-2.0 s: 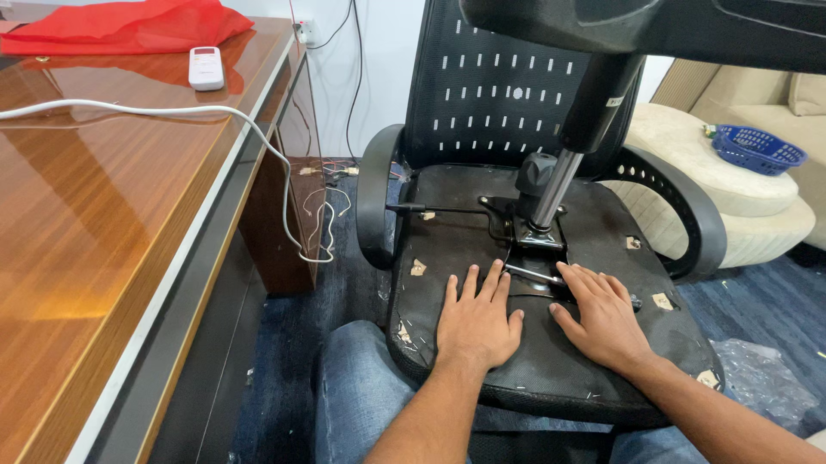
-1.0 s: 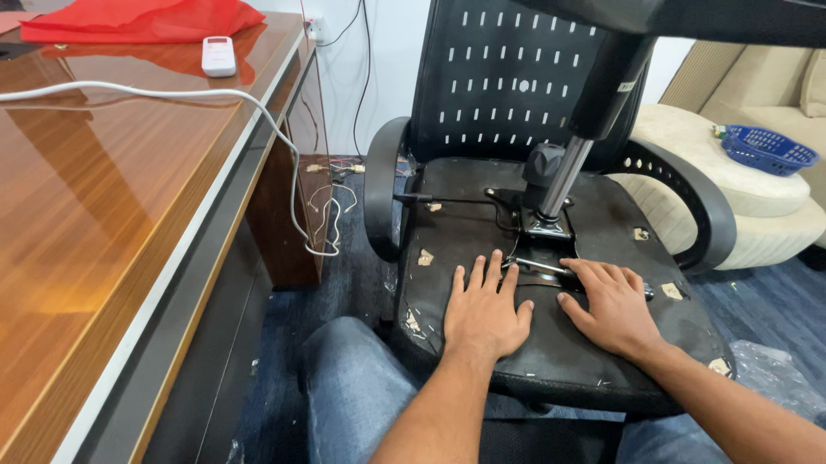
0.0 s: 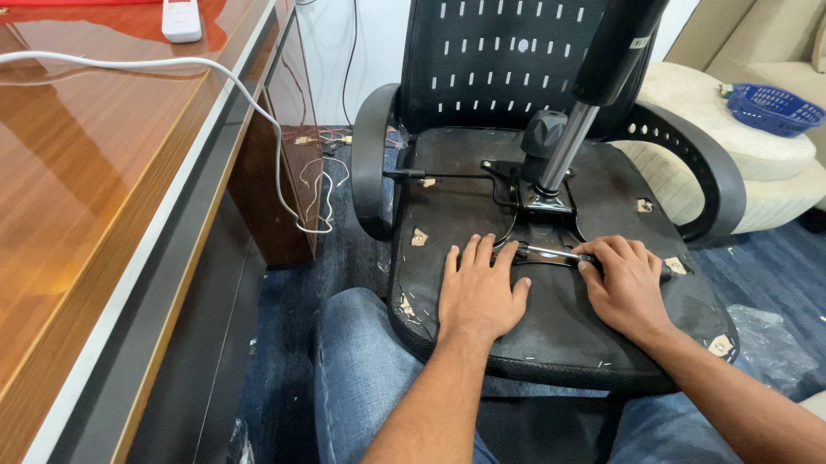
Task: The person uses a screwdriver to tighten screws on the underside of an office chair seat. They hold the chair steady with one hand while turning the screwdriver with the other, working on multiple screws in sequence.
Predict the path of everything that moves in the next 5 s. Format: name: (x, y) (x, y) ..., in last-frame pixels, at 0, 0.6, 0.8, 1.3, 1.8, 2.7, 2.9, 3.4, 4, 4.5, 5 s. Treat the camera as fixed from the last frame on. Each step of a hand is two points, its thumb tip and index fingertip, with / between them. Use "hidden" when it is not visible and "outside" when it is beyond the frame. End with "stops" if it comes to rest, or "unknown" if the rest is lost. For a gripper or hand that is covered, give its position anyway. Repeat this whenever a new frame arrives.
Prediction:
black-handled screwdriver: (589, 259) (593, 254) (594, 256) (593, 260) (597, 265) (567, 261) (568, 262) (583, 243) (564, 194) (547, 202) (539, 200)
left hand: (526, 281)/(509, 241) (526, 280)/(520, 252) (523, 282)/(514, 267) (495, 250)/(491, 248) (495, 253)/(495, 233) (504, 257)/(497, 241) (505, 260)/(498, 244) (502, 268)/(503, 245) (504, 266)/(501, 254) stops
right hand: (583, 267)/(576, 252) (586, 261)/(581, 247) (585, 264)/(580, 250) (585, 268)/(578, 253) (608, 283)/(610, 255) (611, 277)/(608, 258) (613, 278)/(608, 260) (631, 249)/(632, 220) (596, 173)/(606, 130) (572, 180)/(578, 135) (560, 185)/(563, 135)

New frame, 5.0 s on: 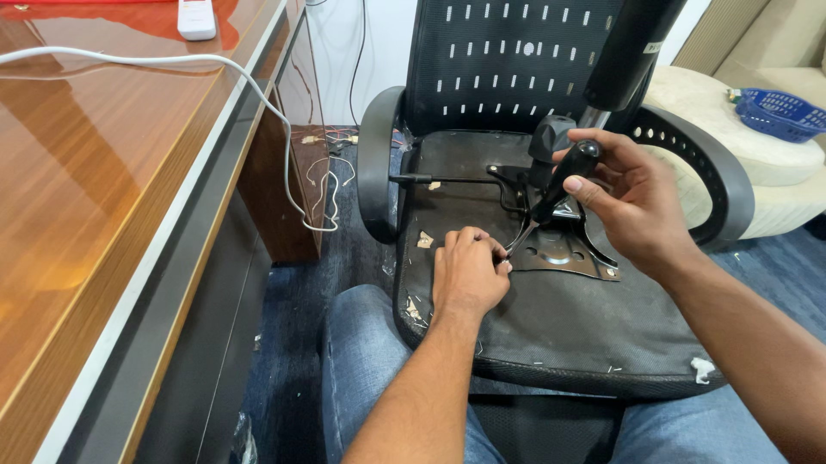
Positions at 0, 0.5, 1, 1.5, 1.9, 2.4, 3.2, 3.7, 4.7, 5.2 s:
black-handled screwdriver: (546, 202) (544, 202) (535, 202) (527, 202) (532, 202) (519, 205) stops
left hand: (508, 269)/(504, 260) (508, 268)/(504, 259) (511, 266)/(504, 253) (514, 262)/(507, 249) (511, 260)/(505, 244) (513, 259)/(507, 243) (512, 256)/(506, 243) (512, 266)/(504, 247) (518, 261)/(513, 242) (517, 245)/(498, 217)
right hand: (567, 187)/(570, 137) (564, 187)/(566, 132) (545, 177)/(538, 134) (529, 167)/(522, 139) (552, 142)/(536, 146) (522, 146)/(511, 161) (525, 154)/(505, 144) (511, 167)/(504, 154) (511, 163)/(506, 150) (538, 147)/(515, 137)

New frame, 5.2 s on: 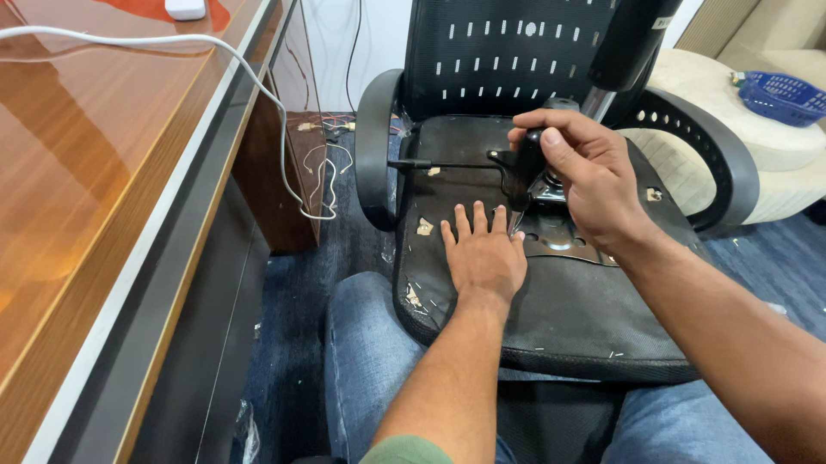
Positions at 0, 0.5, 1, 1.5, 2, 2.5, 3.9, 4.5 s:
right hand: (543, 132)/(519, 122) (541, 144)/(517, 130) (555, 132)/(529, 127) (560, 127)/(534, 123) (549, 127)/(523, 117) (535, 132)/(516, 124) (548, 131)/(517, 129) (544, 127)/(523, 115)

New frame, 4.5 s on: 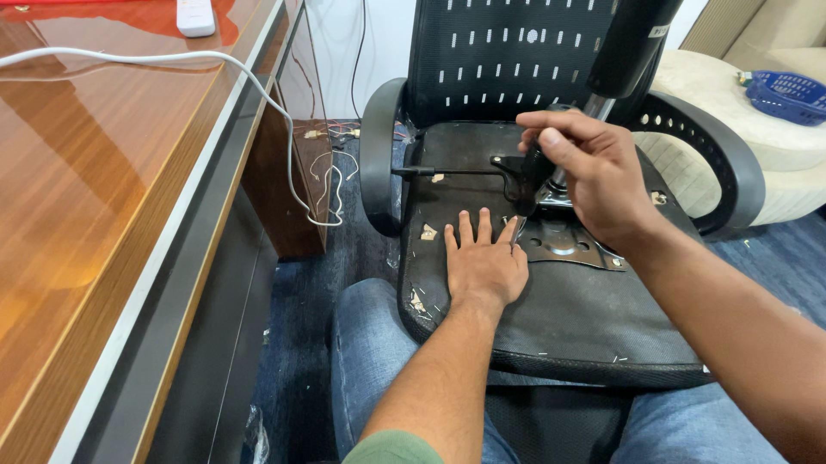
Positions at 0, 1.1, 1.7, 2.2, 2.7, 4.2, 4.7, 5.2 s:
right hand: (541, 133)/(520, 122) (546, 139)/(526, 123) (544, 132)/(519, 129) (550, 131)/(523, 125) (560, 131)/(538, 119) (556, 122)/(524, 117) (549, 126)/(523, 124) (554, 127)/(531, 128)

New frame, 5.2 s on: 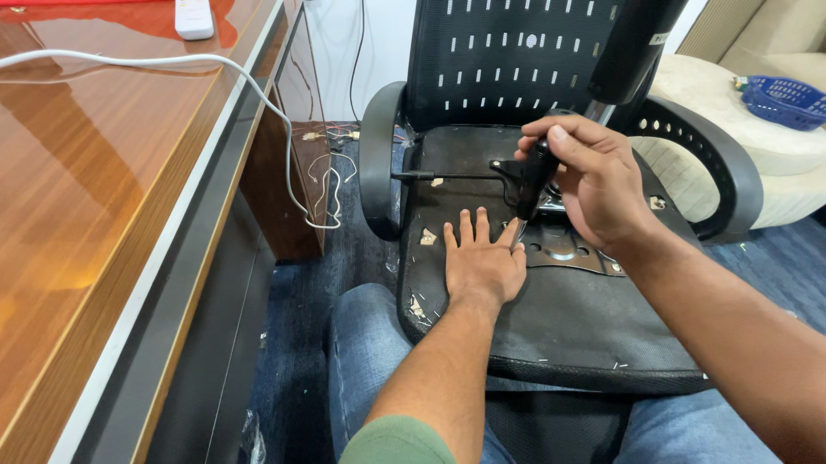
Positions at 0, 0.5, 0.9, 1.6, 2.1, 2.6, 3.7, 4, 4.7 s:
right hand: (554, 132)/(531, 133) (544, 133)/(526, 131) (533, 148)/(528, 138) (564, 135)/(544, 134) (552, 134)/(538, 142) (545, 135)/(537, 126) (557, 128)/(534, 135) (544, 128)/(535, 130) (540, 138)/(533, 124)

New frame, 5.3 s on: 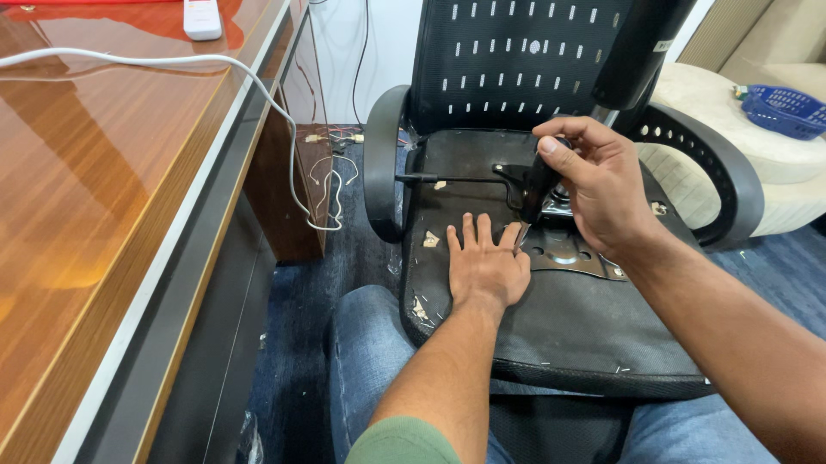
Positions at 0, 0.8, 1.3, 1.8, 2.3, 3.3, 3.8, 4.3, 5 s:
right hand: (547, 146)/(540, 135) (549, 141)/(540, 134) (552, 140)/(539, 132) (570, 130)/(541, 138) (561, 136)/(532, 139) (553, 134)/(531, 130) (536, 148)/(528, 140) (540, 149)/(528, 138) (558, 143)/(534, 135)

